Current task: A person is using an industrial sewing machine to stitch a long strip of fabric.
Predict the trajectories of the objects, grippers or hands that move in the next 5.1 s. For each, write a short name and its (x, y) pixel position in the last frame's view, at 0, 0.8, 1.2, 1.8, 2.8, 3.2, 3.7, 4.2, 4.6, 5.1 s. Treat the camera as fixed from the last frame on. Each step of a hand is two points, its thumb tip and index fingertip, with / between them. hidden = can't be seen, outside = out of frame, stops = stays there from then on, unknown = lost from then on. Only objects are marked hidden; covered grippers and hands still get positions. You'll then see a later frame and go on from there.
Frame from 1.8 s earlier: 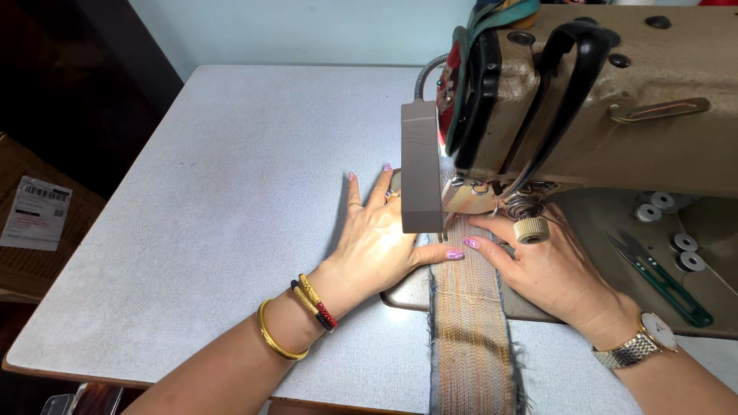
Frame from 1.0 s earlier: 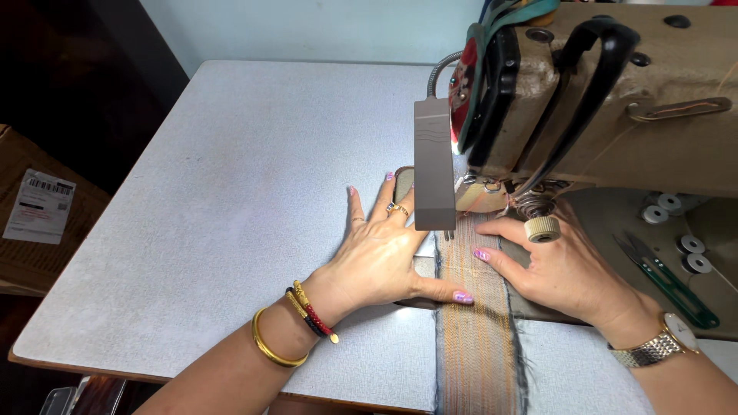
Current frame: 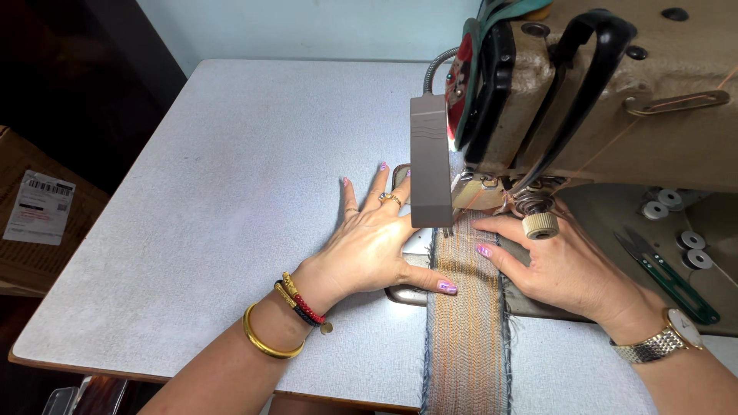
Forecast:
long frayed denim strip with orange stitching: (468, 288) (463, 284) (465, 282) (468, 278) (467, 271) (469, 267) (470, 262) (468, 251) stops
left hand: (449, 292)/(454, 200) (444, 274)/(449, 199) (445, 265)/(445, 203) (456, 276)/(455, 195) (450, 284)/(452, 206) (453, 286)/(454, 209) (450, 273)/(453, 207) (450, 259)/(452, 208) (454, 309)/(455, 199) (452, 296)/(455, 204)
right hand: (486, 247)/(470, 221) (485, 246)/(470, 218) (485, 243)/(472, 216) (486, 241)/(468, 215) (485, 242)/(474, 216) (485, 242)/(473, 216) (483, 243)/(471, 216) (480, 256)/(467, 221) (476, 272)/(468, 220) (475, 294)/(466, 215)

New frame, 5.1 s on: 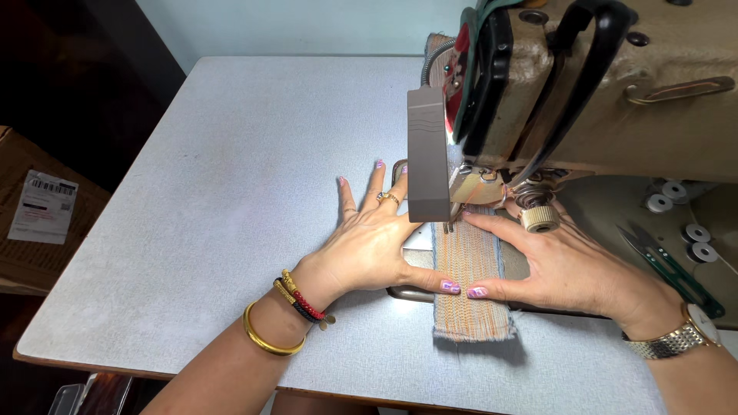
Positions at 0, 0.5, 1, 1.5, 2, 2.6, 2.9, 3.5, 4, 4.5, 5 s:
long frayed denim strip with orange stitching: (467, 243) (466, 240) (465, 238) (464, 235) (463, 227) (464, 221) (469, 216) (455, 161) (332, 256) (369, 357) (357, 382)
left hand: (452, 292)/(455, 200) (447, 305)/(455, 193) (446, 278)/(452, 201) (440, 263)/(448, 201) (439, 243)/(441, 201) (421, 212)/(436, 202) (450, 179)/(456, 138) (409, 176)/(391, 155) (388, 308)/(340, 308) (429, 403)/(458, 362) (453, 328)/(437, 274)
right hand: (475, 290)/(466, 210) (475, 276)/(465, 208) (477, 268)/(467, 210) (477, 258)/(467, 206) (480, 248)/(467, 209) (484, 237)/(471, 204) (486, 233)/(472, 205) (510, 219)/(485, 207) (491, 241)/(462, 230) (494, 257)/(455, 249) (498, 253)/(464, 254)

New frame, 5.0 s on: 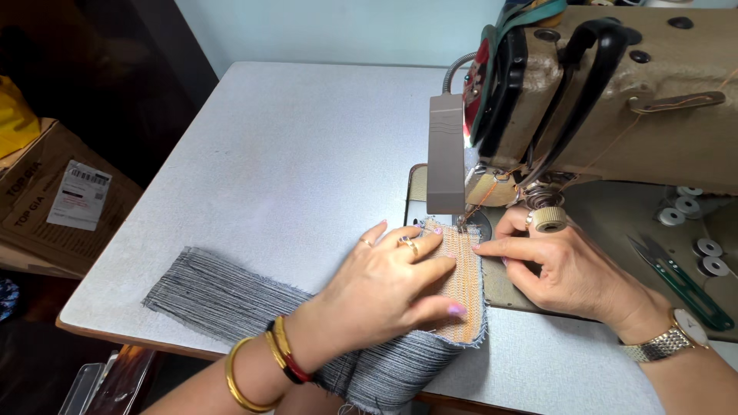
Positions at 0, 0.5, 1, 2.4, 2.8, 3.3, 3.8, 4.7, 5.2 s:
long frayed denim strip with orange stitching: (369, 363) (438, 353) (468, 347) (536, 336) (536, 335) (537, 332) (539, 319) (502, 329) (500, 321)
left hand: (462, 317)/(449, 267) (471, 377)/(415, 261) (448, 408)/(461, 375) (505, 348)/(457, 272) (475, 326)/(466, 274) (487, 326)/(486, 276) (492, 321)/(488, 264) (469, 314)/(465, 284) (466, 308)/(462, 277)
right hand: (508, 252)/(476, 251) (510, 253)/(478, 253) (486, 271)/(480, 256) (515, 267)/(541, 281) (517, 268)/(543, 280) (527, 263)/(554, 274) (537, 257)/(561, 262) (515, 276)/(542, 280) (516, 275)/(541, 281)

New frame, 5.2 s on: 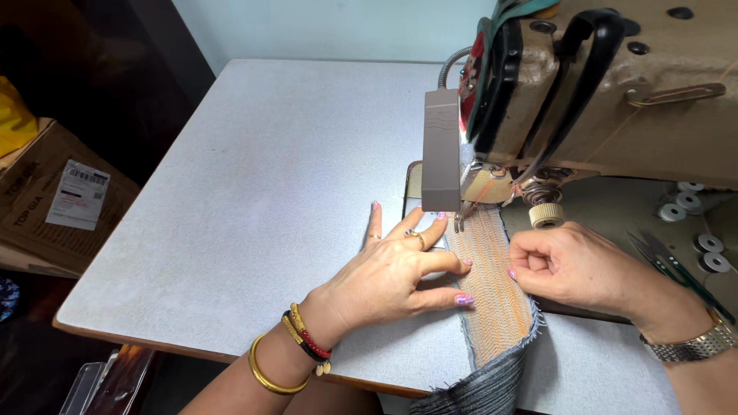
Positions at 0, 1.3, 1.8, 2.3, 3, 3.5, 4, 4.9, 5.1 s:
long frayed denim strip with orange stitching: (499, 317) (471, 322) (475, 319) (485, 315) (528, 316) (532, 306) (520, 305) (496, 302) (495, 300)
right hand: (516, 271)/(541, 276) (483, 328)/(519, 271) (484, 328)/(521, 271) (483, 296)/(529, 272) (499, 277)/(550, 268) (506, 265)/(548, 268) (501, 266)/(545, 271) stops

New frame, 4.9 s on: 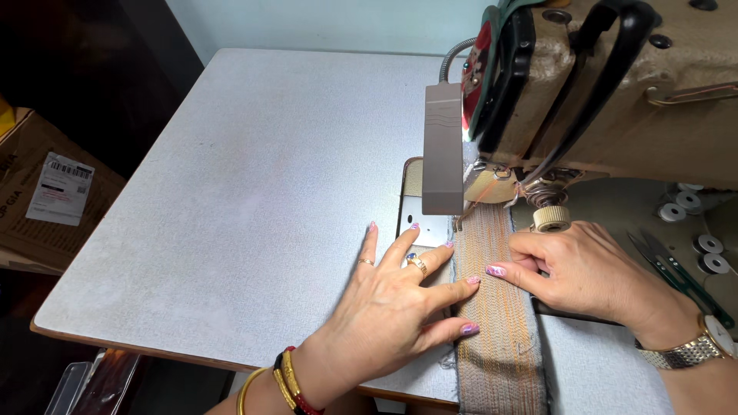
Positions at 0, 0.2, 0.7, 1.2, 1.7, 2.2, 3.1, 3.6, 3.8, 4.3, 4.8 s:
long frayed denim strip with orange stitching: (494, 305) (492, 303) (484, 299) (489, 293) (489, 291) (492, 289) (492, 283) (487, 285) (486, 286) (484, 284) (481, 278)
left hand: (473, 333)/(476, 287) (469, 327)/(473, 281) (463, 304)/(469, 259) (464, 280)/(470, 235) (466, 291)/(475, 229) (468, 311)/(478, 235) (468, 300)/(480, 248) (464, 297)/(468, 261) (464, 297)/(467, 255) (460, 294)/(462, 266) (457, 289)/(460, 261)
right hand: (496, 268)/(542, 274) (496, 269)/(542, 275) (491, 276)/(540, 272) (498, 267)/(541, 265) (502, 258)/(537, 256) (510, 243)/(529, 240) (511, 232)/(526, 212) (487, 267)/(485, 244) (486, 270)/(483, 246) (491, 270)/(485, 239) (489, 266)/(478, 232)

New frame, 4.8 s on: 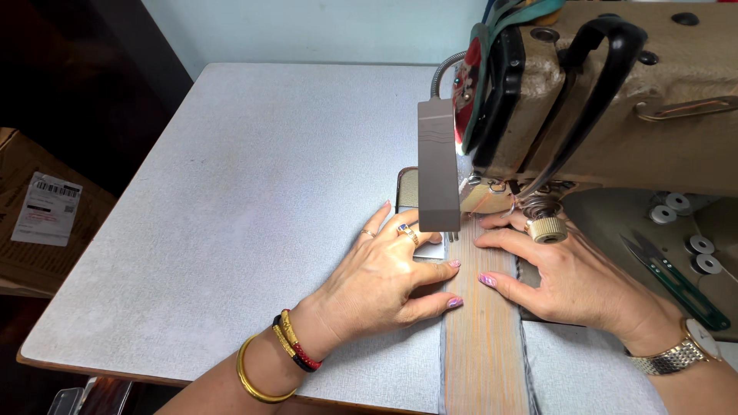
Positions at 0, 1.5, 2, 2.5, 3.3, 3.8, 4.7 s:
long frayed denim strip with orange stitching: (480, 290) (476, 258) (476, 250) (476, 243) (476, 229) (466, 223) (286, 189)
left hand: (456, 304)/(457, 275) (459, 312)/(465, 271) (458, 309)/(468, 269) (464, 326)/(478, 273) (468, 312)/(467, 248) (438, 252)/(436, 225) (382, 226)/(361, 229)
right hand: (487, 277)/(474, 244) (490, 259)/(482, 223) (489, 258)/(481, 222) (488, 256)/(480, 226) (497, 250)/(481, 227) (496, 249)/(470, 223) (506, 244)/(483, 231)

